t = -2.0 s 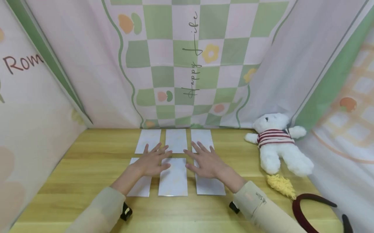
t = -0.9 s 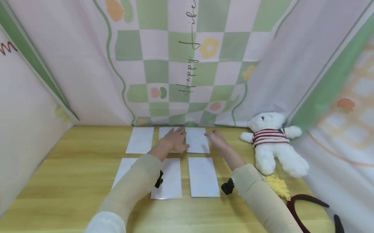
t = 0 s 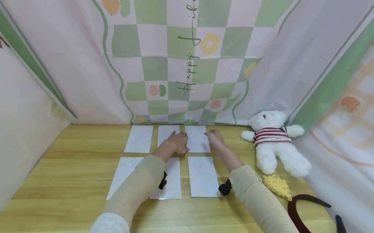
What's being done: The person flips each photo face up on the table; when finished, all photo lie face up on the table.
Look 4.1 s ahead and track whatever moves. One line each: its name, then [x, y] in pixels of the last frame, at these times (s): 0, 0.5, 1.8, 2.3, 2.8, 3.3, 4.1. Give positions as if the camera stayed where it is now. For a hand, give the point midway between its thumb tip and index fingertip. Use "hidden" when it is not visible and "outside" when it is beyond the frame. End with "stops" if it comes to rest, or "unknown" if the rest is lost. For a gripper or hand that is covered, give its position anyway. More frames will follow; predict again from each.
left hand: [197, 142] [197, 142] [207, 138] [206, 133] [205, 127] [205, 128] [199, 134]
right hand: [216, 131] [220, 131] [220, 126] [215, 126] [209, 127] [205, 131] [208, 140]

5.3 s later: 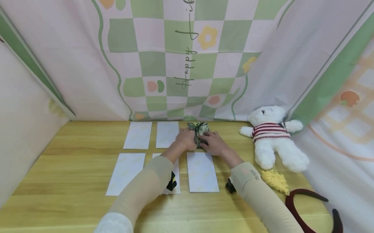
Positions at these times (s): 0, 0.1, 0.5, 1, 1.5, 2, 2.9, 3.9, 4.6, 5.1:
left hand: [201, 142] [202, 140] [202, 141] [203, 143] [186, 137] [169, 135] [168, 138] [169, 139] [177, 136] [179, 126]
right hand: [207, 140] [207, 140] [206, 140] [206, 141] [198, 134] [184, 132] [190, 132] [191, 125] [191, 124] [187, 123]

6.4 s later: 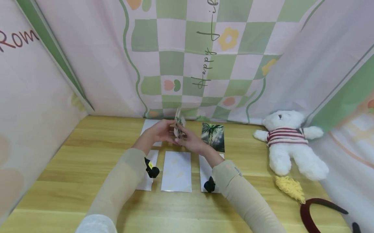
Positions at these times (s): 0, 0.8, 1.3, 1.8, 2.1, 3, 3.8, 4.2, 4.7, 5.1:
potted monstera photo: [179, 125] [178, 132] [180, 133] stops
left hand: [186, 122] [179, 133] [180, 135] [181, 137] [181, 137] [176, 133] [146, 135] stops
right hand: [183, 130] [183, 139] [185, 143] [184, 144] [185, 143] [183, 138] [165, 132] [163, 132] [167, 128] [172, 127]

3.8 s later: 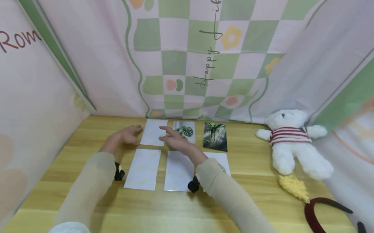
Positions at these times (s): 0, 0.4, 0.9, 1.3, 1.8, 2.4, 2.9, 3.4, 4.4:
right hand: [167, 132] [166, 132] [169, 128] [174, 127] [173, 128] [168, 128] [165, 131] [161, 133] [160, 142]

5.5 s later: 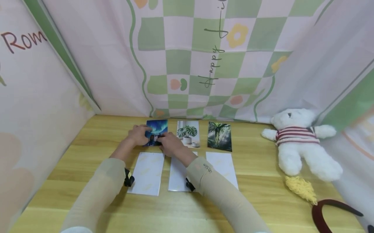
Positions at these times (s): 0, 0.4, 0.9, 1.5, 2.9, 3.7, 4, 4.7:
left hand: [159, 133] [158, 134] [163, 131] [213, 152] [220, 175] [229, 173] [232, 167] [233, 157]
right hand: [165, 143] [165, 143] [177, 136] [223, 148] [247, 158] [242, 156] [240, 155] [232, 155]

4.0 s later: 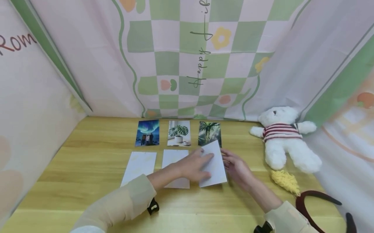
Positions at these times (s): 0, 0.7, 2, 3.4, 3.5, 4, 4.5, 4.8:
dark blue-purple photo: [213, 164] [214, 165] [212, 168] [214, 173] stops
left hand: [220, 163] [221, 153] [211, 158] [218, 176] [218, 176] [218, 177] [211, 168] [193, 160]
right hand: [228, 151] [221, 151] [217, 178] [220, 185] [220, 185] [218, 179] [214, 164] [202, 158]

